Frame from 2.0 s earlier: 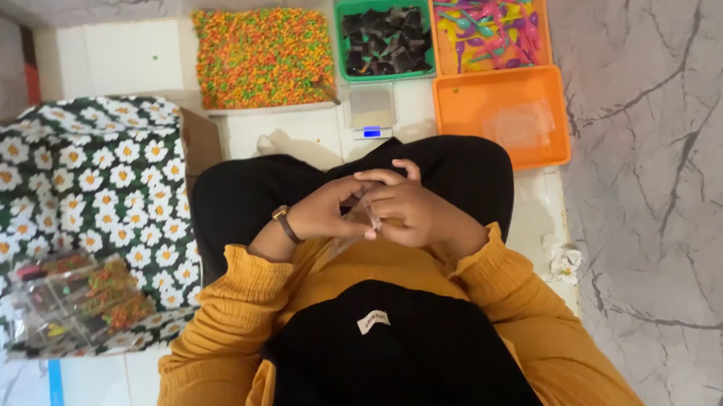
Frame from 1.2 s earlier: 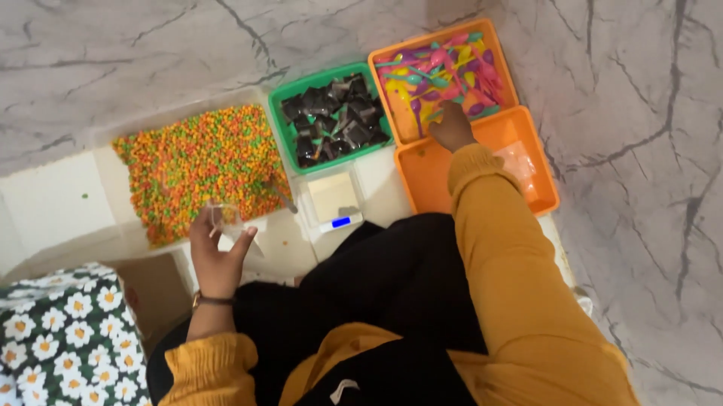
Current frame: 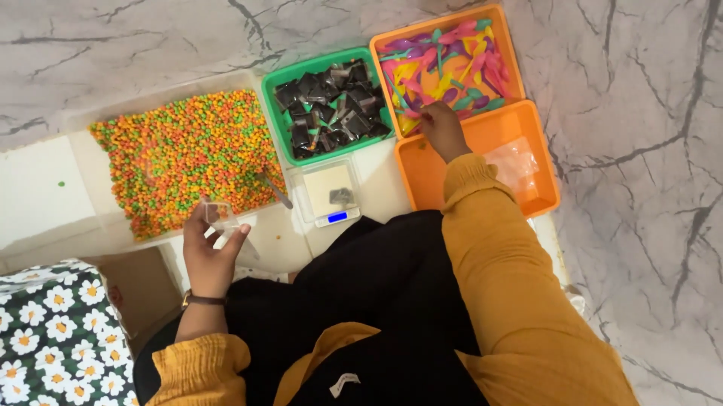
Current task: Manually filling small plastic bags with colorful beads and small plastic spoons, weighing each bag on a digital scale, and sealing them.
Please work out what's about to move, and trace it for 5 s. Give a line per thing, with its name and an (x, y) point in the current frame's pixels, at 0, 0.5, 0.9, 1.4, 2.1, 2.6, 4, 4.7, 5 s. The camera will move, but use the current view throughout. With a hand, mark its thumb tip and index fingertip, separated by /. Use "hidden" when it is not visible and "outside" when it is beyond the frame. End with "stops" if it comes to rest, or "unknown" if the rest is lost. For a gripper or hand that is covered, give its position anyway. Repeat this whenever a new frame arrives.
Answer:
small clear zip bag: (219, 220) (262, 240) (274, 250) (252, 245) (185, 212) (186, 211) (186, 210) (204, 206) (242, 201)
small pink plastic spoon: hidden (385, 158) (306, 245) (243, 246) (188, 218) (189, 217) (179, 212) hidden hidden
metal spoon: (275, 188) (275, 188) hidden hidden (295, 172) (285, 176) (277, 183) (293, 191) (304, 168)
left hand: (250, 229)/(204, 203) (287, 247)/(247, 217) (303, 252)/(265, 227) (280, 241)/(234, 220) (219, 208)/(151, 194) (222, 204)/(150, 192) (222, 203)/(153, 191) (234, 206)/(177, 187) (261, 211)/(226, 185)
right hand: (421, 119)/(418, 113) (387, 163)/(391, 156) (299, 255)/(305, 245) (297, 262)/(289, 237) (302, 180)/(320, 187) (289, 196)/(294, 189) (289, 192)/(278, 185) (315, 187)/(307, 185) (335, 165)/(327, 163)

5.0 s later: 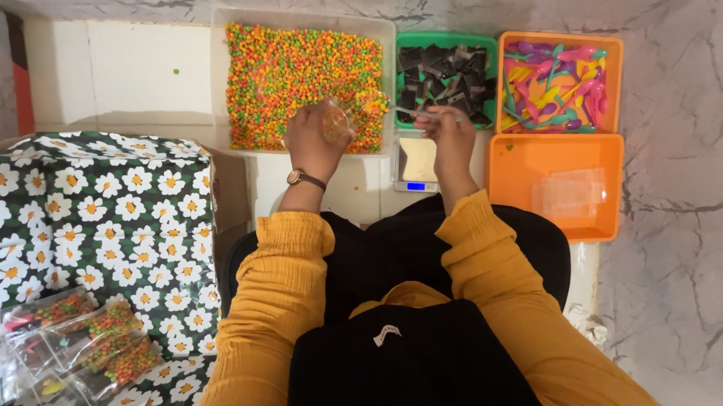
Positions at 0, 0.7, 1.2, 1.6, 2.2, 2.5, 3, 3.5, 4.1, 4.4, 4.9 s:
small clear zip bag: (336, 122) (341, 115) (336, 107) (335, 106) (335, 108) (339, 115) (351, 123) (327, 109) (319, 106) (318, 107) (340, 118)
small pink plastic spoon: hidden hidden hidden hidden hidden hidden hidden (326, 106) (312, 101) stops
metal spoon: (401, 111) (387, 96) (387, 87) (390, 121) (382, 144) (386, 132) (392, 113) (390, 94) (355, 125) (355, 139) (398, 121)
left hand: (350, 138)/(328, 101) (360, 132)/(328, 95) (360, 123)/(322, 79) (358, 122)/(319, 78) (357, 124)/(319, 83) (357, 133)/(330, 91) (361, 144)/(340, 105) (345, 118)/(314, 90) (341, 115)/(302, 80) (340, 114)/(301, 81) (359, 133)/(336, 95)
right hand: (443, 114)/(434, 110) (417, 115)/(408, 106) (398, 111)/(391, 96) (412, 136)/(407, 127) (406, 146)/(394, 141) (421, 131)/(413, 129) (426, 109)/(419, 107) (422, 112)/(417, 100) (365, 125)/(358, 122) (371, 133)/(362, 131) (435, 120)/(426, 117)

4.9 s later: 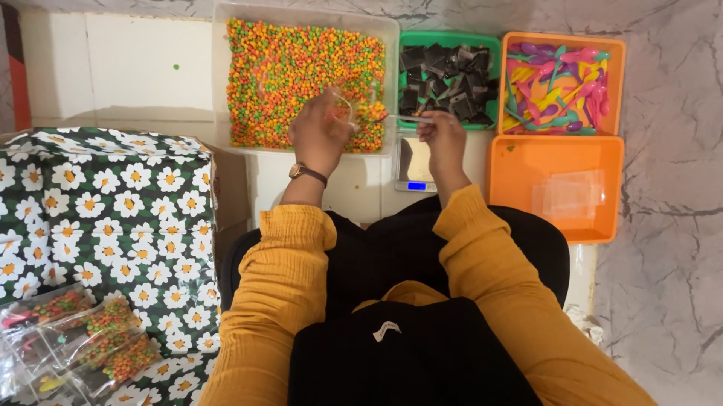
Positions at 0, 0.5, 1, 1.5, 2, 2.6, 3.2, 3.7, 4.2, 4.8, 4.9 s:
small clear zip bag: (340, 113) (351, 112) (329, 98) (326, 97) (324, 97) (342, 108) (325, 94) (322, 92) (310, 86) (334, 104) (334, 104)
small pink plastic spoon: (317, 96) (323, 97) (328, 98) (323, 96) (319, 96) (321, 94) (323, 93) (319, 90) (310, 83) (330, 103) (332, 102)
metal spoon: (398, 116) (387, 108) (385, 124) (361, 138) (367, 134) (399, 104) (394, 93) (365, 135) (371, 138) (401, 98) (395, 101)
left hand: (358, 128)/(336, 89) (362, 134)/(341, 92) (356, 108)/(318, 71) (349, 108)/(313, 69) (344, 106)/(308, 72) (364, 123)/(333, 90) (347, 102)/(310, 74) (345, 105)/(309, 69) (336, 99)/(293, 68) (353, 118)/(326, 85) (353, 116)/(326, 84)
right hand: (436, 116)/(426, 113) (410, 117)/(402, 110) (410, 138)/(405, 129) (378, 140)/(370, 136) (400, 136)/(389, 129) (436, 115)/(428, 110) (422, 116)/(415, 104) (385, 142)/(379, 136) (400, 136)/(389, 132) (440, 108)/(432, 103) (429, 112)/(421, 104)

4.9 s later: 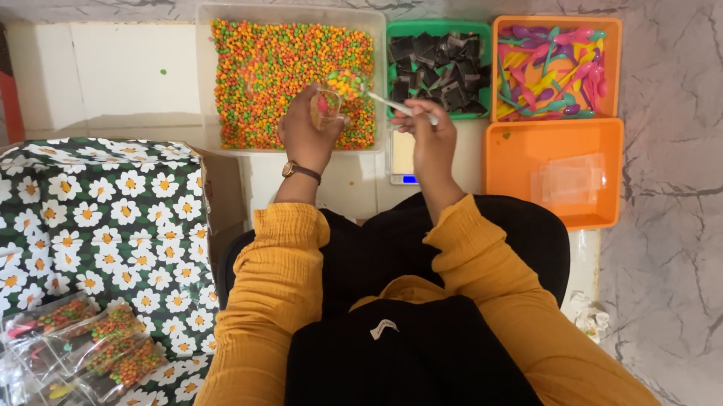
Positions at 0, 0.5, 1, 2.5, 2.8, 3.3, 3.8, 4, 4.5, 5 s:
small clear zip bag: (325, 107) (325, 105) (322, 133) (445, 138) (423, 139) (415, 138) (415, 138) (415, 138) (436, 145) (365, 163)
small pink plastic spoon: (323, 105) (325, 111) (326, 118) (456, 131) (437, 132) (425, 130) (425, 130) (425, 130) (391, 142) (347, 158)
metal spoon: (384, 100) (377, 86) (372, 141) (347, 114) stops
left hand: (344, 118)/(315, 87) (335, 101)/(309, 79) (297, 107)/(325, 85) (307, 140)/(283, 87) (302, 179)/(290, 131) (276, 173)/(281, 138) (275, 172)/(284, 140) (277, 172)/(288, 141) (353, 192)/(328, 143) (393, 184)/(360, 124)
right hand: (417, 110)/(409, 102) (405, 116)/(396, 99) (385, 161)/(369, 146) (473, 134)/(477, 127) (452, 136)/(455, 131) (471, 130)/(474, 125) (465, 130)/(465, 132) (447, 138)/(450, 140) (432, 150)/(440, 150) (371, 182)/(377, 179)

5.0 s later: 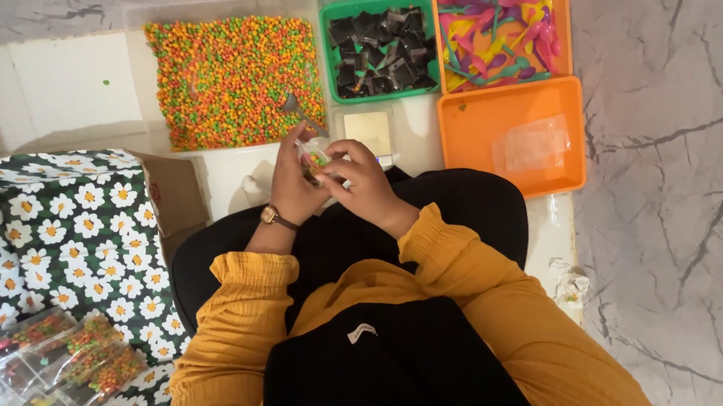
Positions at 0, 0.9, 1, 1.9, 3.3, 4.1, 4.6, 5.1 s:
small clear zip bag: (315, 159) (319, 147) (319, 147) (318, 146) (365, 274) (391, 346) (385, 285) (404, 306)
small dark sachet: hidden hidden hidden (402, 34) (389, 295) (385, 302) (381, 306) (409, 308)
left hand: (346, 177)/(303, 123) (345, 158)/(302, 107) (344, 159)/(302, 106) (342, 157)/(304, 108) (377, 272)/(386, 226) (385, 353)/(429, 292) (412, 291)/(366, 263) (401, 306)/(397, 289)
right hand: (319, 176)/(323, 172) (405, 47)/(401, 18) (408, 48)/(402, 21) (404, 36)/(405, 36) (393, 277)/(395, 282) (440, 366)/(411, 357) (407, 313)/(412, 305) (427, 305)/(434, 293)

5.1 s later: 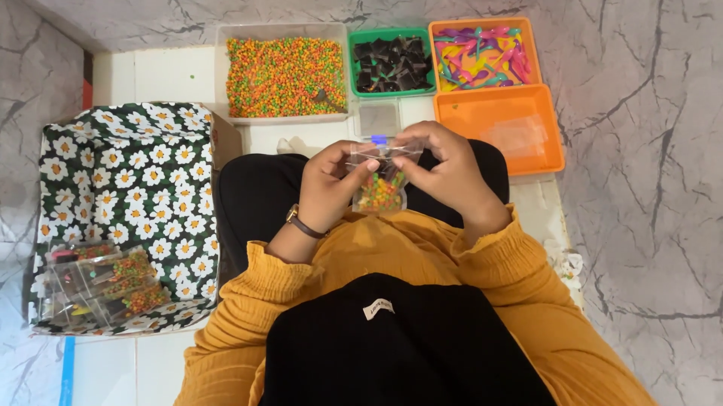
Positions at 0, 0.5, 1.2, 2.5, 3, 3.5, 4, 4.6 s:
small clear zip bag: (381, 176) (382, 184) (376, 183) (375, 178) (370, 169) (362, 157) (361, 163) (352, 178)
small pink plastic spoon: hidden hidden hidden (364, 178) (355, 167) (344, 157) (344, 165) hidden
small dark sachet: (381, 165) (380, 169) (380, 175) (377, 168) (363, 157) (351, 145) (350, 157) (345, 171)
left hand: (376, 165)/(372, 150) (376, 172)/(377, 163) (369, 169)/(369, 162) (382, 190)/(372, 164) (378, 175)/(362, 156) (368, 166)/(350, 142) (366, 175)/(346, 129) (333, 177)/(332, 163)
right hand: (395, 161)/(397, 136) (387, 168)/(386, 167) (405, 167)/(407, 165) (408, 157)/(406, 152) (396, 168)/(396, 162) (387, 169)/(388, 159) (371, 189)/(373, 155) (359, 202)/(361, 168)

